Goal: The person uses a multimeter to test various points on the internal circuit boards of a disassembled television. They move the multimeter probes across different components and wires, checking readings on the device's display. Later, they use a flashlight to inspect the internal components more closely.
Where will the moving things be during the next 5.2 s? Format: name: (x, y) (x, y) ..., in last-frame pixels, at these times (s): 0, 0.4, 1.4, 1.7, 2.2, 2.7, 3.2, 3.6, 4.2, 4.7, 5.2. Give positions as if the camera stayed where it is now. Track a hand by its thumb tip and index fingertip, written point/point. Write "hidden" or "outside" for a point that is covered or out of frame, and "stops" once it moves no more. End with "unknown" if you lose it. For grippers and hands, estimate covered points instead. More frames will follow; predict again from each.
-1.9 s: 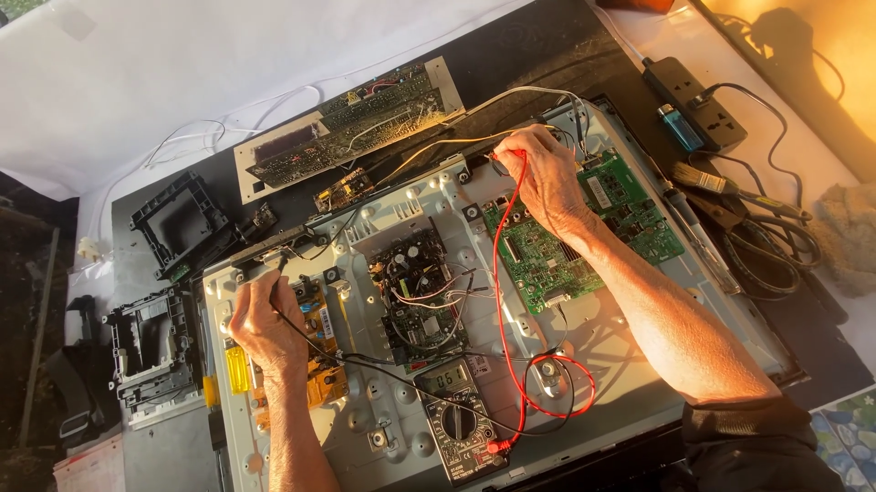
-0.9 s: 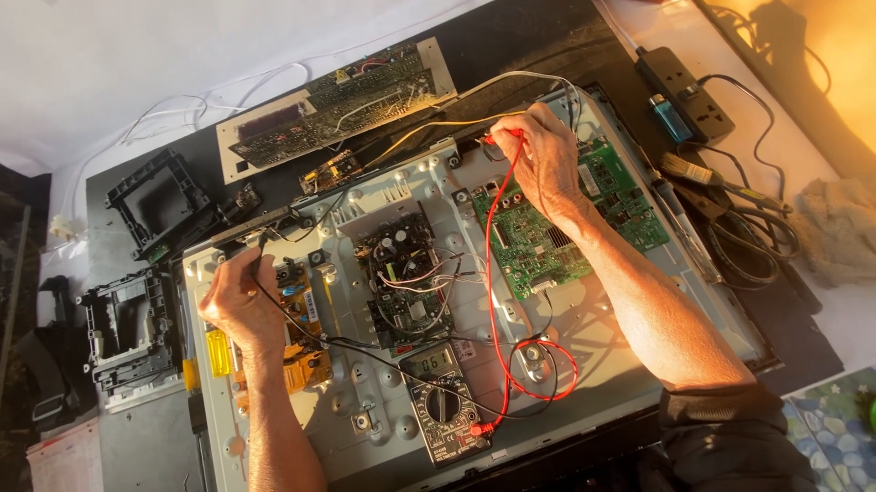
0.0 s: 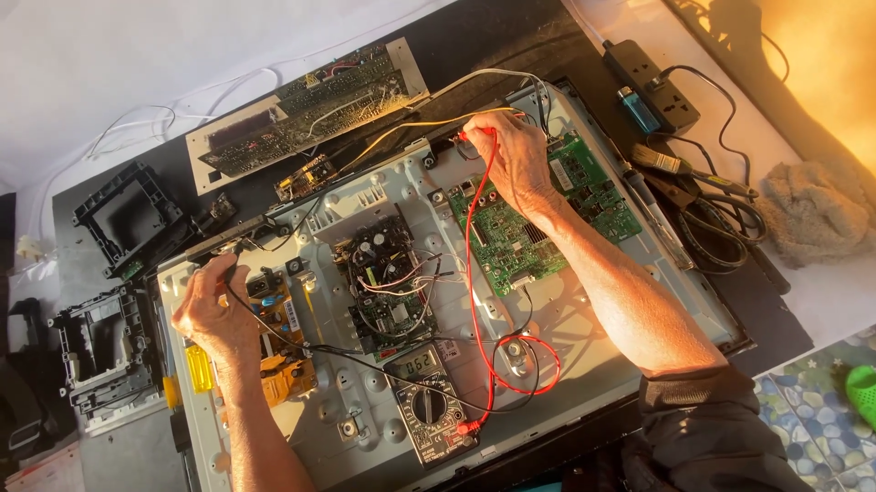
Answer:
red test probe with lead: (469, 135) (468, 135) (476, 133) (473, 135) (471, 137) (471, 138) (469, 138) (540, 90) (550, 119) (553, 98) (551, 97)
right hand: (467, 130)/(468, 129) (467, 130)/(466, 129) (473, 128)/(474, 128) (470, 126)/(472, 128) (468, 130)/(470, 130) (469, 131)/(471, 132) (468, 129)/(470, 131) (556, 63)/(542, 85) (555, 70)/(552, 103) (544, 75)/(548, 103) (540, 78)/(549, 104)

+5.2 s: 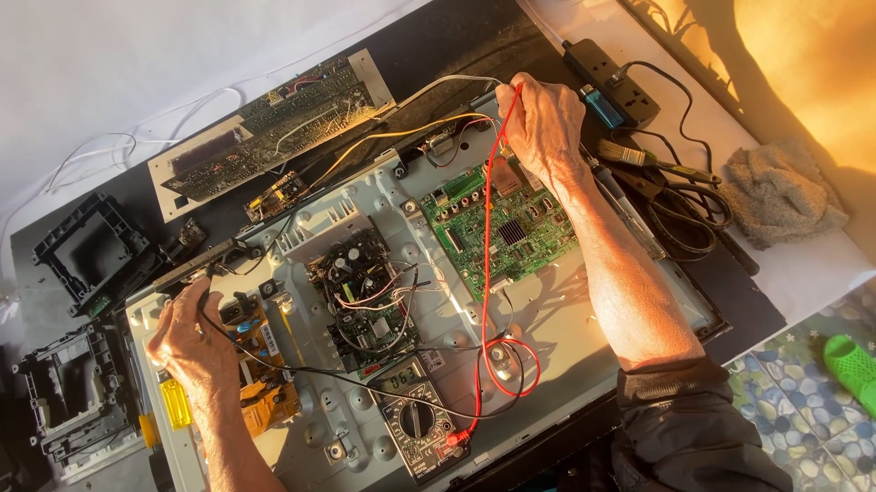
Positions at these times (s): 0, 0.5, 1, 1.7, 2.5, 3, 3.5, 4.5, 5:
red test probe with lead: (515, 101) (507, 98) (458, 131) (439, 143) (445, 136) (442, 139) (444, 139) (542, 94) (538, 93)
right hand: (501, 84)/(513, 108) (493, 86)/(507, 104) (459, 115)/(459, 128) (441, 142)/(437, 141) (446, 131)/(443, 130) (445, 134)/(445, 137) (445, 134)/(444, 138) (528, 75)/(541, 102) (523, 78)/(537, 102)

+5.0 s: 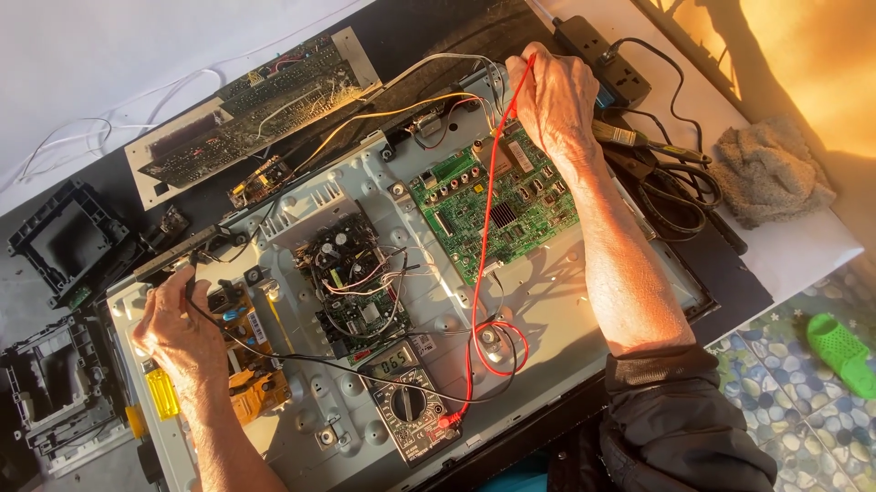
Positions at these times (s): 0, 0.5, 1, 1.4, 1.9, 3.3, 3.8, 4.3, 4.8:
red test probe with lead: (527, 71) (531, 66) (533, 70) (537, 66) (542, 63) (459, 118) (377, 239) (371, 252) (377, 234)
black test probe with lead: (190, 280) (189, 279) (190, 285) (188, 286) (184, 288) (210, 292) (287, 309) (282, 303) (285, 298)
left hand: (197, 276)/(192, 270) (198, 276)/(192, 270) (195, 281)/(190, 274) (193, 284)/(188, 274) (192, 284)/(184, 275) (215, 288)/(210, 279) (298, 303)/(293, 289) (292, 300)/(287, 291) (300, 293)/(293, 281)
right hand: (512, 55)/(526, 81) (517, 51)/(527, 75) (515, 54)/(525, 78) (520, 58)/(530, 70) (523, 59)/(534, 69) (472, 78)/(466, 93) (383, 247)/(369, 241) (377, 261)/(368, 254) (385, 240)/(374, 233)

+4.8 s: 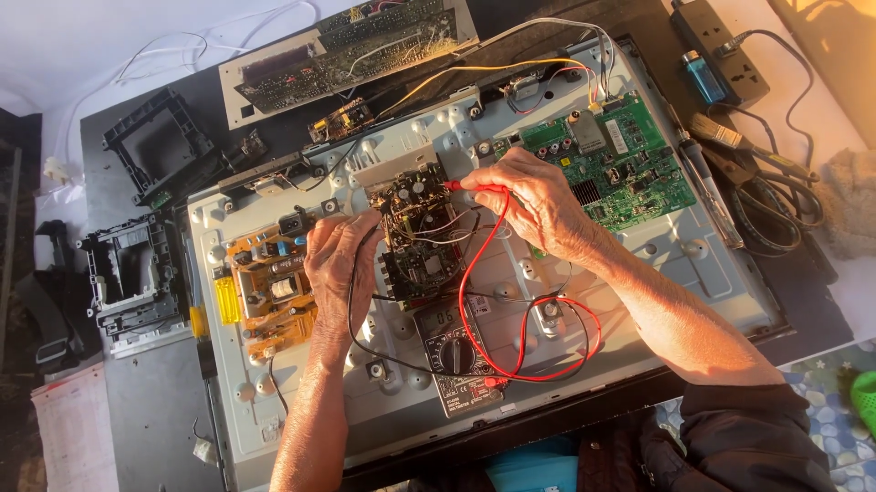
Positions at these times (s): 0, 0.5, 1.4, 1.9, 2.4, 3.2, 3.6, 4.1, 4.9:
red test probe with lead: (468, 186) (469, 186) (470, 194) (468, 193) (470, 193) (471, 194) (470, 193) (470, 194) (476, 215)
left hand: (384, 228)/(380, 216) (390, 227)/(384, 213) (391, 229)/(385, 217) (390, 228)/(384, 217) (378, 229)/(372, 217) (374, 230)/(368, 219) (376, 230)/(371, 219) (378, 231)/(372, 221) (368, 239)/(358, 229)
right hand: (474, 194)/(465, 185) (474, 192)/(466, 183) (474, 197)/(468, 192) (471, 197)/(467, 193) (472, 198)/(469, 195) (472, 198)/(470, 196) (472, 197)/(468, 193) (470, 199)/(467, 195) (477, 200)/(477, 206)

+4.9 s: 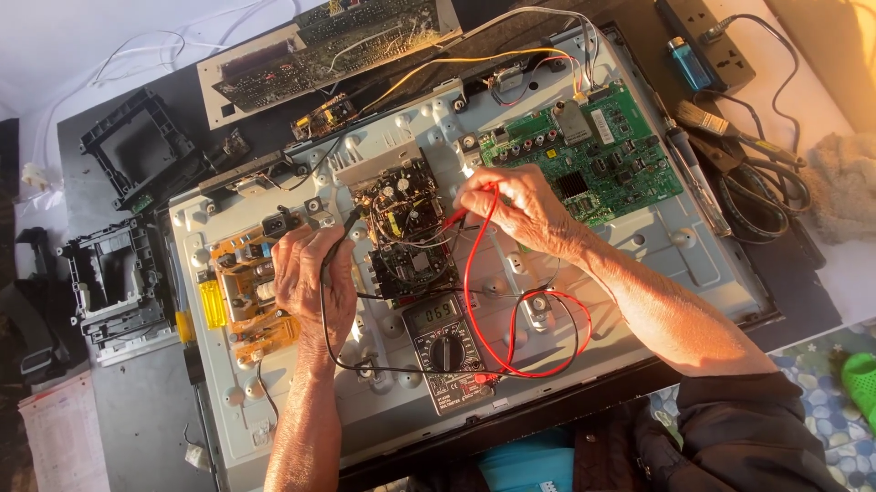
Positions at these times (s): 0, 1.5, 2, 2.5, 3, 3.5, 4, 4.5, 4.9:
black digital multimeter: (448, 353) (448, 353) (448, 353) (446, 345) (439, 350) (451, 386) (508, 397) (527, 450) (527, 474)
red test probe with lead: (463, 212) (571, 319) (806, 237) (566, 350) (556, 343) (538, 374) (527, 348) hidden hidden
black test probe with lead: (348, 225) (512, 334) (552, 328) (573, 325) (582, 335) (543, 364) (535, 333) hidden hidden
left hand: (352, 240)/(342, 230) (439, 433)/(519, 435) (513, 420)/(472, 353) (499, 380)/(486, 349) (481, 393)/(473, 368) (478, 457)/(449, 409) (512, 490)/(495, 418) (497, 453)/(529, 401) (496, 481)/(514, 408)
right hand: (463, 197)/(463, 202) (555, 341)/(512, 272) (808, 319)/(788, 285) (583, 328)/(584, 298) (562, 307)/(570, 300) (511, 372)/(515, 352) (506, 365)/(489, 342) outside/(508, 419) outside/(500, 463)

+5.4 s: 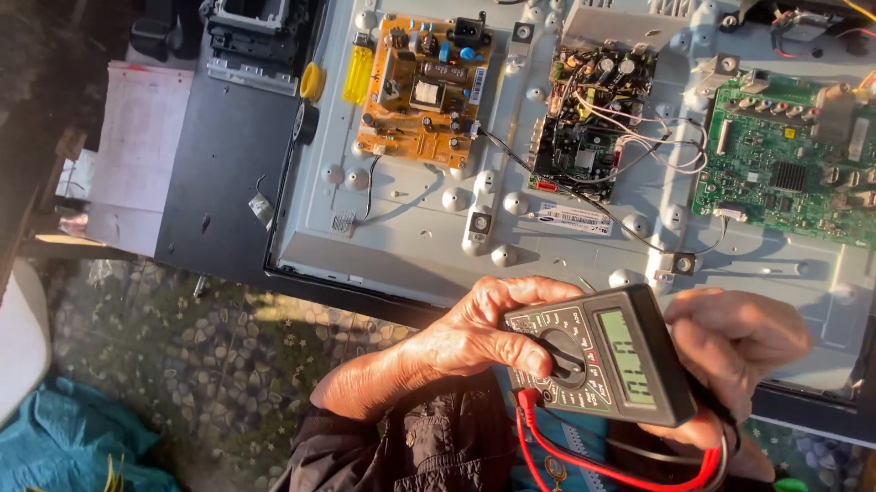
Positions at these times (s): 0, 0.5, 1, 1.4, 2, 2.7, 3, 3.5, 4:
black digital multimeter: (600, 355) (601, 342) (589, 360) (257, 178) (183, 108) (237, 106) (245, 110) (245, 110) (273, 110)
red test probe with lead: hidden (608, 240) (526, 260) (85, 169) (108, 102) (173, 96) (193, 101) stops
black test probe with lead: hidden (648, 257) (541, 286) hidden hidden hidden hidden hidden hidden
left hand: (549, 367)/(587, 305) (553, 368)/(558, 298) (543, 383)/(568, 300) (286, 226)/(293, 185) (179, 113)/(182, 113) (240, 115)/(226, 142) (244, 115)/(196, 76) (245, 109)/(210, 67) (293, 92)/(292, 89)
right hand: (715, 377)/(700, 345) (664, 362)/(707, 323) (614, 355)/(644, 307) (608, 293)/(610, 266) (687, 295)/(685, 291) (680, 290)/(682, 291) (688, 294)/(689, 294) (679, 290)/(680, 290) (686, 291)/(687, 287)

